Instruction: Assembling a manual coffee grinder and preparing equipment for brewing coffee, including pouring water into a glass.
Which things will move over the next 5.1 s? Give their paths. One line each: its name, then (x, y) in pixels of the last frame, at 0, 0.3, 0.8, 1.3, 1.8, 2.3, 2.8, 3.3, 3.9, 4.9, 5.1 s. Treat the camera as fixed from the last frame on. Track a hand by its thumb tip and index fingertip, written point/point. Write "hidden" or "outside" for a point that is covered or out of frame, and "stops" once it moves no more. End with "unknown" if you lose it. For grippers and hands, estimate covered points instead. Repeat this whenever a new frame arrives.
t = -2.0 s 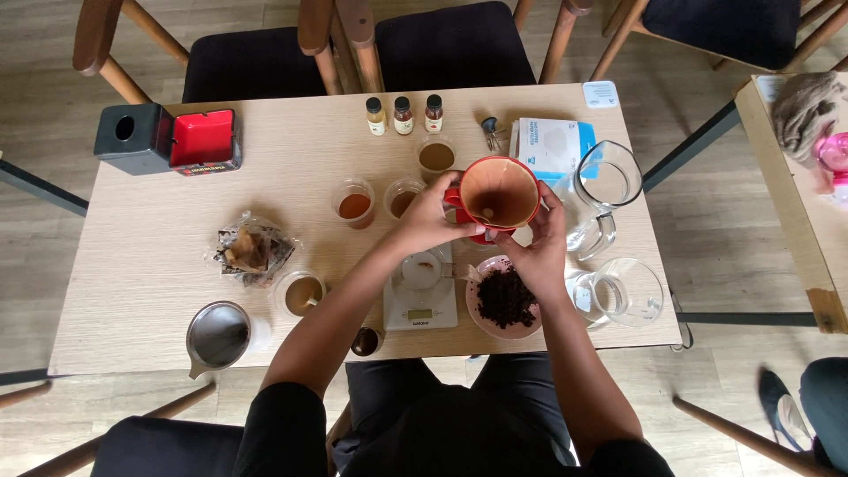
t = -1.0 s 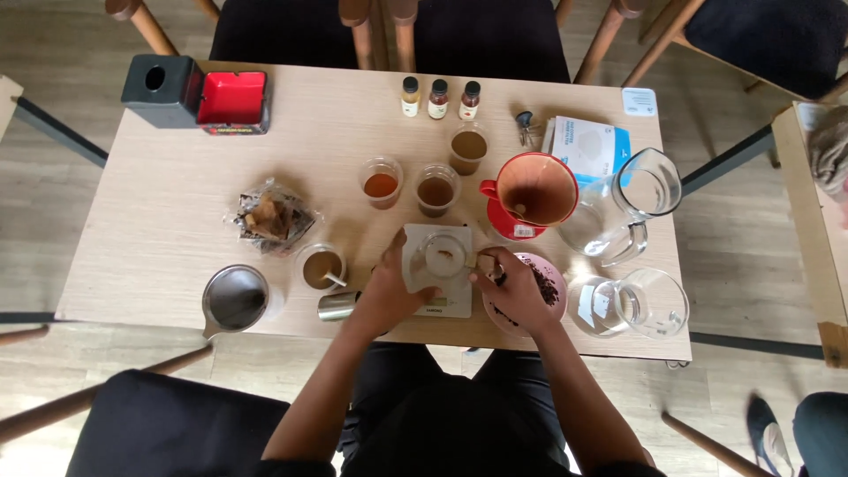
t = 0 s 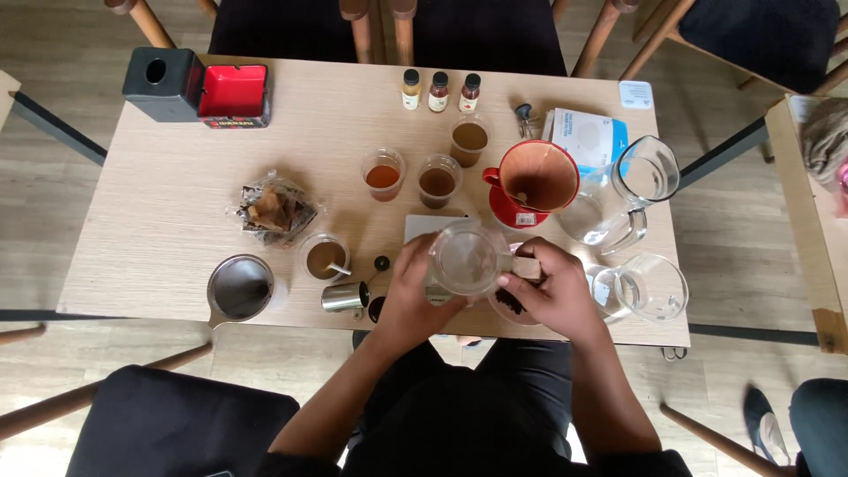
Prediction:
glass coffee server with wooden handle: (464, 261) (458, 279) (470, 280) (458, 273) (437, 273) (440, 275) (446, 268) (439, 271) (450, 291) (413, 255) (368, 252)
left hand: (474, 295)/(448, 238) (470, 316)/(432, 255) (483, 318)/(452, 262) (472, 320)/(439, 258) (446, 309)/(409, 243) (444, 305)/(417, 253) (450, 310)/(426, 247) (449, 310)/(413, 241) (463, 336)/(424, 274) (418, 299)/(386, 270) (397, 291)/(363, 265)
right hand: (501, 277)/(516, 266) (481, 292)/(503, 275) (487, 301)/(511, 283) (478, 286)/(492, 268) (476, 276)/(484, 268) (484, 256)/(485, 255) (477, 274)/(490, 254) (479, 284)/(492, 262) (489, 291)/(496, 268) (449, 267)/(460, 242) (396, 254)/(405, 227)

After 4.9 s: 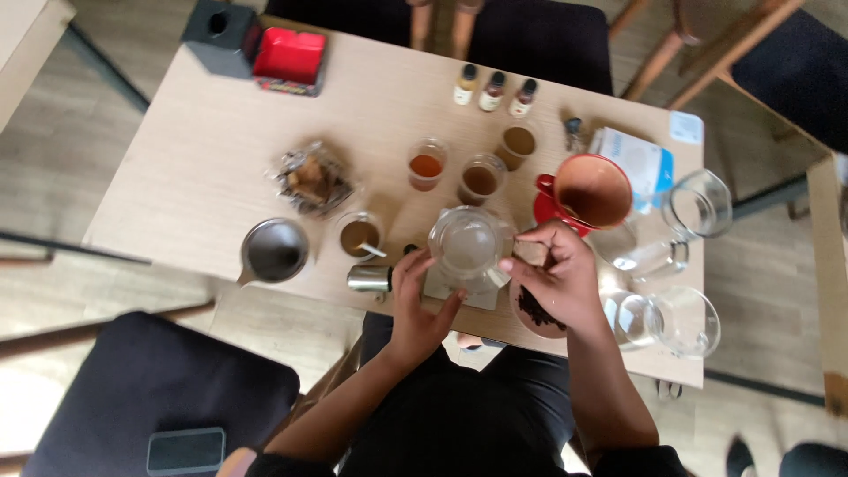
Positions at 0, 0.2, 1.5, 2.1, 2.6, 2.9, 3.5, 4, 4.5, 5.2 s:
glass coffee server with wooden handle: (468, 246) (433, 234) (381, 213) (376, 211) (369, 211) (368, 208) (367, 206) (371, 206) (373, 215) (471, 263)
left hand: (462, 292)/(436, 257) (441, 280)/(412, 248) (431, 264)/(415, 220) (432, 265)/(417, 222) (432, 266)/(418, 223) (431, 265)/(417, 223) (433, 262)/(419, 221) (433, 266)/(421, 223) (417, 282)/(385, 222) (474, 299)/(450, 238)
right hand: (502, 265)/(518, 241) (454, 242)/(469, 217) (360, 243)/(351, 229) (349, 242)/(336, 233) (325, 242)/(318, 240) (319, 242)/(313, 244) (309, 233)/(314, 248) (315, 236)/(310, 242) (349, 239)/(335, 224) (503, 274)/(518, 257)

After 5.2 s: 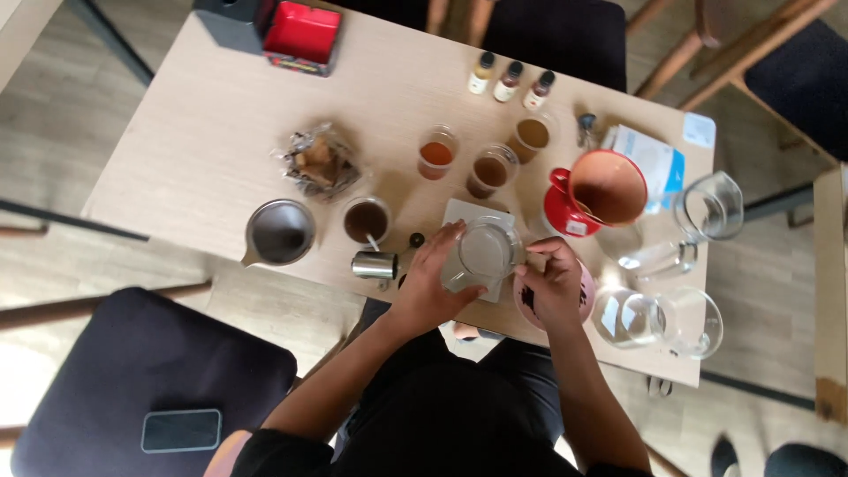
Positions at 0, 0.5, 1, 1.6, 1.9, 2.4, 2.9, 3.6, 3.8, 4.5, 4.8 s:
red coffee dripper with paper filter: (603, 191) (603, 191) (603, 191) (603, 191) (603, 191) (603, 191) (603, 189) (617, 171) (571, 176) (512, 217) (511, 217)
glass coffee server with wooden handle: (481, 253) (494, 246) (490, 242) (491, 236) (492, 237) (492, 237) (492, 237) (492, 237) (492, 237) hidden hidden
left hand: (484, 289)/(464, 226) (496, 277)/(483, 219) (494, 272)/(478, 214) (495, 274)/(473, 203) (502, 268)/(475, 199) (577, 234)/(575, 150) (598, 225)/(597, 151) (602, 213)/(617, 123) (552, 227)/(561, 138) (489, 255)/(494, 190) (488, 256)/(491, 187)
right hand: (514, 266)/(530, 250) (529, 259)/(544, 244) (523, 252)/(537, 237) (523, 252)/(547, 227) (612, 271)/(596, 273) (618, 247)/(682, 215) (623, 238)/(695, 202) (605, 215)/(674, 179) (563, 227)/(625, 186) (506, 258)/(549, 215) (503, 261)/(547, 217)

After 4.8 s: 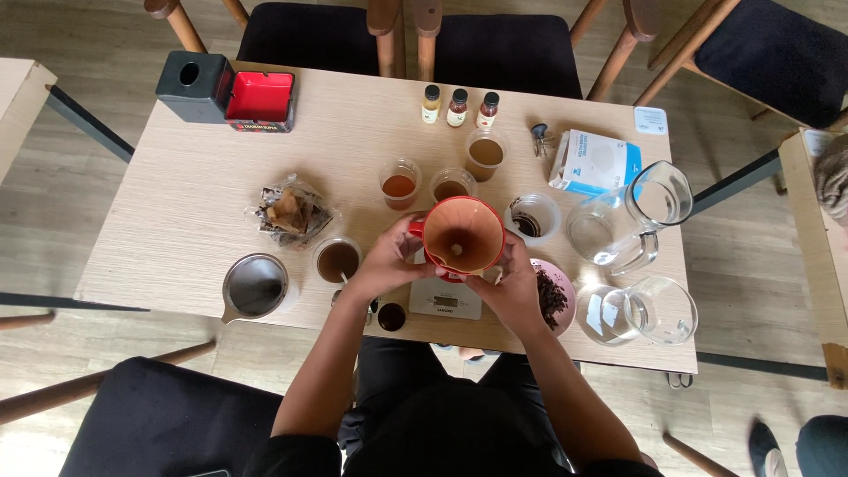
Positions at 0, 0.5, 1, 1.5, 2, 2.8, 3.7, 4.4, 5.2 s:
steel grinder catch cup: (391, 317) (391, 317) (393, 316) (411, 312) (440, 309) (496, 258) (497, 260) (483, 250) (525, 229)
left hand: (445, 278)/(437, 212) (394, 305)/(380, 247) (395, 331)/(395, 295) (408, 345)/(405, 318) (421, 336)/(409, 295) (480, 278)/(480, 241) (515, 267)/(497, 227) (505, 263)/(477, 221) (501, 278)/(480, 215)
right hand: (461, 280)/(495, 232) (489, 335)/(529, 306) (392, 332)/(396, 288) (398, 324)/(397, 291) (422, 329)/(435, 285) (482, 291)/(511, 235) (556, 324)/(520, 214) (600, 278)/(581, 197) (510, 259)/(541, 207)

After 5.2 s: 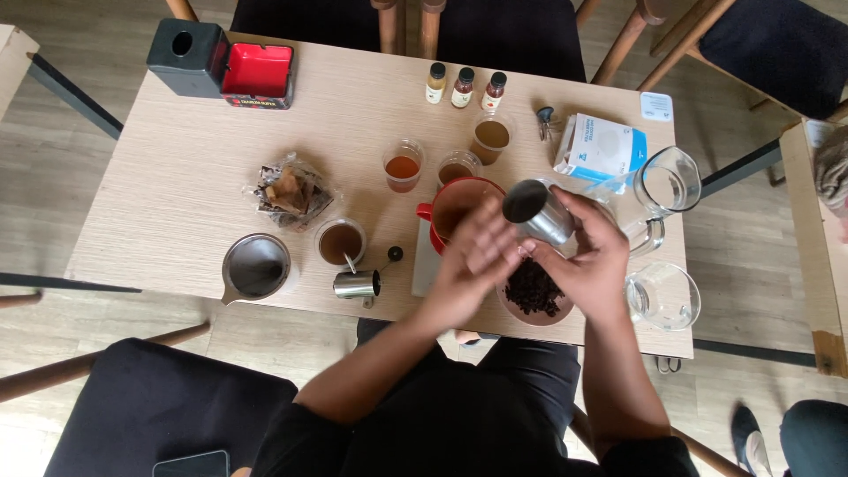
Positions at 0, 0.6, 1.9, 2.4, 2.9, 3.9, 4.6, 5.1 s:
steel grinder catch cup: (538, 213) (519, 217) (519, 209) (518, 211) (513, 211) (509, 212) stops
left hand: (517, 262)/(495, 197) (530, 300)/(523, 224) (522, 303)/(520, 230) (522, 302)/(524, 230) (513, 303)/(514, 226) (523, 306)/(518, 220) (519, 302)/(512, 214) (520, 299)/(515, 215)
right hand: (525, 243)/(560, 190) (519, 241)/(524, 194) (523, 232)/(522, 192) (524, 234)/(519, 191) (522, 230)/(514, 189) (516, 230)/(507, 191) stops

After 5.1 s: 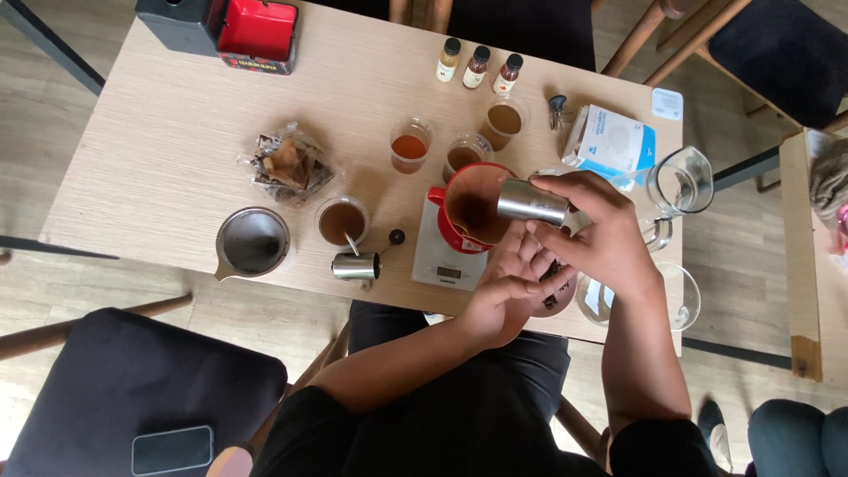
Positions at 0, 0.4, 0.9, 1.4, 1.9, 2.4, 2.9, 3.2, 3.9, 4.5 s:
steel grinder catch cup: (533, 203) (535, 204) (528, 200) (527, 194) (520, 194) (525, 200) (522, 186) (532, 195) (523, 195) (511, 196)
left hand: (537, 292)/(535, 205) (540, 296)/(537, 210) (538, 292)/(538, 207) (536, 290)/(534, 202) (530, 297)/(538, 228) (498, 227)/(521, 164) (518, 212)/(514, 159) (529, 222)/(530, 167) (522, 217)/(522, 168) (512, 221)/(520, 175)
right hand: (541, 221)/(534, 178) (540, 223)/(534, 178) (537, 219)/(544, 179) (534, 214)/(546, 169) (531, 211)/(537, 167) (529, 217)/(548, 165) (630, 235)/(705, 163) (624, 264)/(661, 163) (621, 275)/(652, 186) (511, 291)/(537, 187)

